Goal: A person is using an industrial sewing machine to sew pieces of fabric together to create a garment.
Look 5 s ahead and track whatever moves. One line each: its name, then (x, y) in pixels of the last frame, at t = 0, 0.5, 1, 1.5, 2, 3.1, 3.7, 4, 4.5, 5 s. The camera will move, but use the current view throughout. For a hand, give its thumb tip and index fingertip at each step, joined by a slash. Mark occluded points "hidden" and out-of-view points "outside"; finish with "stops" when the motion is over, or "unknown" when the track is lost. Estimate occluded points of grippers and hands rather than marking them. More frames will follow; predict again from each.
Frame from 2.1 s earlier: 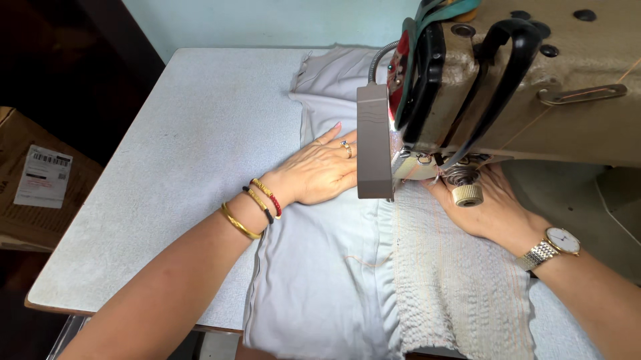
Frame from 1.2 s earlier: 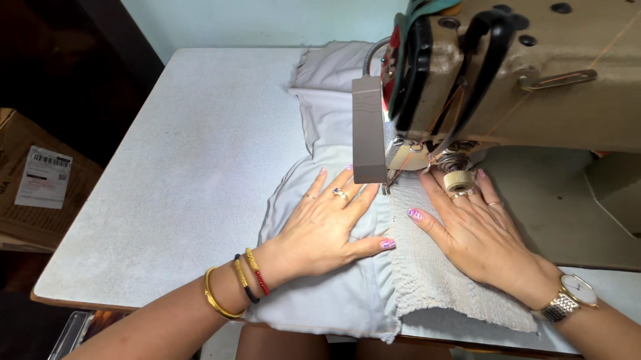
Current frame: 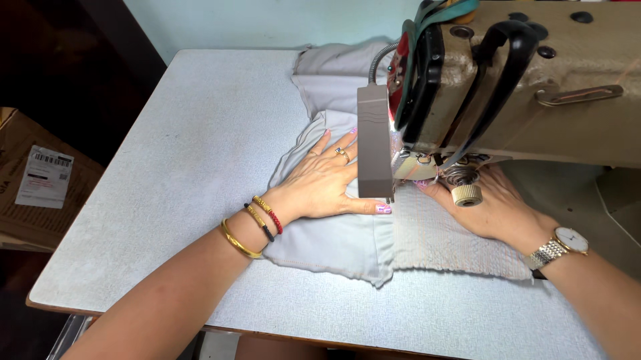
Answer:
light grey garment with smocked band: (381, 182) (382, 173) (379, 170) (376, 161) (376, 147) (377, 130) (285, 176) (271, 238) (361, 287) (378, 295)
left hand: (383, 210)/(388, 146) (389, 192)/(389, 149) (363, 208)/(371, 178) (364, 203)/(372, 170) (362, 181)/(372, 152) (403, 111)/(394, 79) (337, 164)/(292, 146) (327, 222)/(285, 236) (375, 268)/(388, 230) (389, 277)/(396, 228)
right hand: (422, 183)/(423, 155) (421, 179)/(431, 170) (417, 209)/(420, 183) (418, 198)/(424, 183) (405, 175)/(434, 194) (433, 171)/(453, 191) (445, 175)/(453, 195) (431, 189)/(439, 183) (445, 236)/(463, 198) (405, 273)/(417, 216)

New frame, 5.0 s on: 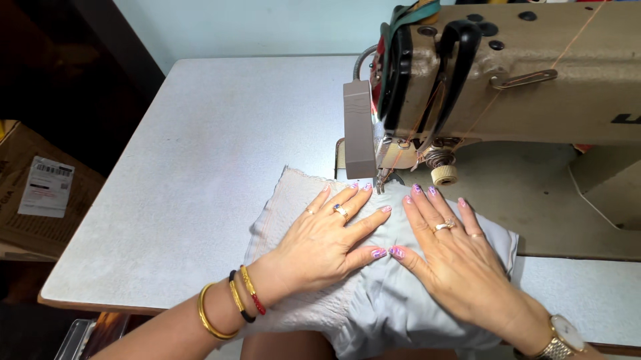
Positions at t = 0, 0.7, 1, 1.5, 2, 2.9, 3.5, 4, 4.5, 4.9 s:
light grey garment with smocked band: (373, 275) (389, 265) (390, 260) (388, 250) (384, 241) (388, 241) (384, 231) (384, 223) stops
left hand: (381, 255)/(387, 212) (396, 238)/(373, 184) (396, 226)/(372, 179) (394, 209)/(376, 170) (397, 196)/(385, 139) (383, 229)/(364, 180) (381, 209)/(375, 160) (380, 208)/(382, 155) (387, 198)/(376, 141) (392, 205)/(377, 150)
right hand: (397, 254)/(407, 201) (414, 232)/(407, 181) (416, 226)/(408, 175) (413, 204)/(409, 171) (410, 183)/(399, 153) (406, 228)/(403, 183) (405, 203)/(403, 171) (405, 182)/(402, 164) (401, 166)/(418, 170) (408, 181)/(419, 190)

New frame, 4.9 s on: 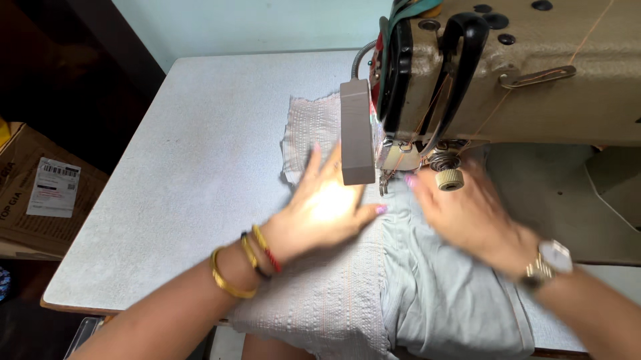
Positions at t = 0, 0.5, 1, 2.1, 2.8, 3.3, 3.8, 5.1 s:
light grey garment with smocked band: (388, 222) (387, 223) (388, 211) (387, 209) (386, 204) (387, 200) (388, 191) (389, 187)
left hand: (393, 207)/(378, 149) (389, 239)/(373, 183) (387, 218)/(380, 164) (393, 231)/(375, 182) (384, 231)/(378, 176) (385, 222)/(379, 165) (386, 203)/(386, 155) (382, 250)/(373, 181)
right hand: (411, 182)/(422, 190) (412, 237)/(407, 189) (414, 212)/(407, 171) (397, 237)/(401, 185) (412, 229)/(411, 180) (414, 214)/(410, 171) (414, 194)/(409, 172) (418, 225)/(414, 177)

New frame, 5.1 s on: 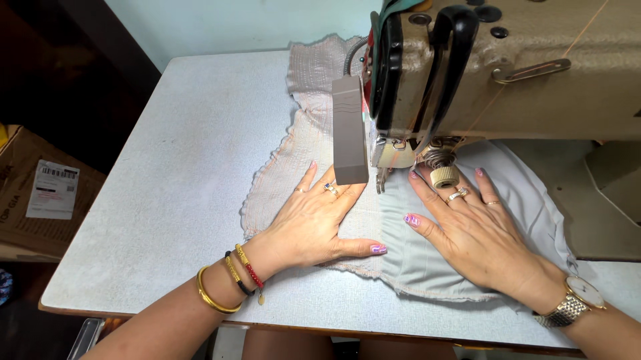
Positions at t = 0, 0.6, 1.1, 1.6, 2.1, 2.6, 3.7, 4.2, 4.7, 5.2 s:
light grey garment with smocked band: (386, 185) (384, 170) (383, 157) (381, 144) (373, 131) (365, 129) (361, 270) (379, 279) (390, 278) (392, 262)
left hand: (379, 249)/(370, 179) (378, 232)/(383, 162) (375, 213)/(382, 145) (378, 200)/(370, 137) (369, 168)/(364, 124) (342, 119)/(338, 100) (361, 241)/(368, 194) (391, 259)/(366, 195) (396, 258)/(365, 191) (383, 238)/(372, 169)
right hand: (415, 223)/(411, 174) (415, 200)/(417, 167) (412, 179)/(410, 152) (425, 161)/(422, 140) (461, 175)/(459, 166) (478, 150)/(479, 151) (431, 231)/(462, 165) (411, 267)/(411, 209) (423, 258)/(411, 202) (422, 242)/(410, 187)

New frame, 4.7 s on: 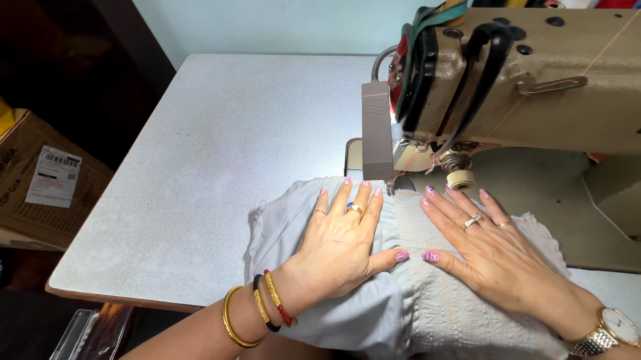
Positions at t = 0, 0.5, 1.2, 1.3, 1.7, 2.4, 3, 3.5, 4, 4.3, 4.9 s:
light grey garment with smocked band: (399, 275) (401, 260) (401, 243) (400, 241) (398, 237) (400, 238) (397, 226) (396, 218) (396, 210) (394, 209) (394, 214)
left hand: (406, 256)/(378, 191) (394, 236)/(386, 170) (388, 202)/(386, 146) (389, 198)/(386, 142) (388, 193)/(383, 131) (383, 233)/(384, 186) (379, 205)/(389, 173) (376, 191)/(388, 157) (375, 167)/(384, 153) (378, 155)/(384, 128) (388, 237)/(379, 190)
right hand: (430, 258)/(422, 204) (430, 242)/(421, 190) (424, 209)/(418, 170) (424, 204)/(419, 173) (427, 194)/(430, 183) (424, 239)/(430, 189) (420, 215)/(428, 175) (420, 200)/(432, 177) (418, 175)/(420, 148) (411, 163)/(423, 155) (427, 233)/(431, 188)

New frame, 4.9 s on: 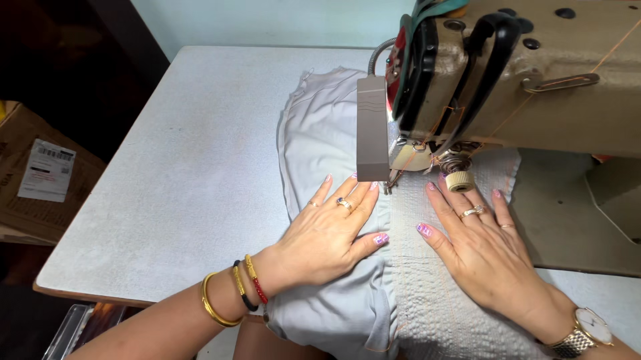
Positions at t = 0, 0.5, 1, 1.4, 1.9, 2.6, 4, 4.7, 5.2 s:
light grey garment with smocked band: (391, 215) (391, 210) (392, 206) (393, 202) (388, 200) (381, 204) (381, 193) (383, 171) (382, 155)
left hand: (384, 239)/(375, 190) (383, 228)/(376, 186) (384, 211)/(384, 161) (382, 195)/(392, 148) (373, 171)/(382, 136) (385, 250)/(380, 187) (374, 223)/(379, 169) (372, 194)/(381, 146) (377, 172)/(382, 132)
right hand: (425, 235)/(429, 188) (425, 219)/(430, 175) (428, 199)/(431, 173) (428, 188)/(432, 164) (429, 172)/(426, 146) (418, 235)/(416, 186) (416, 213)/(417, 173) (416, 189)/(436, 183) (412, 166)/(424, 162)

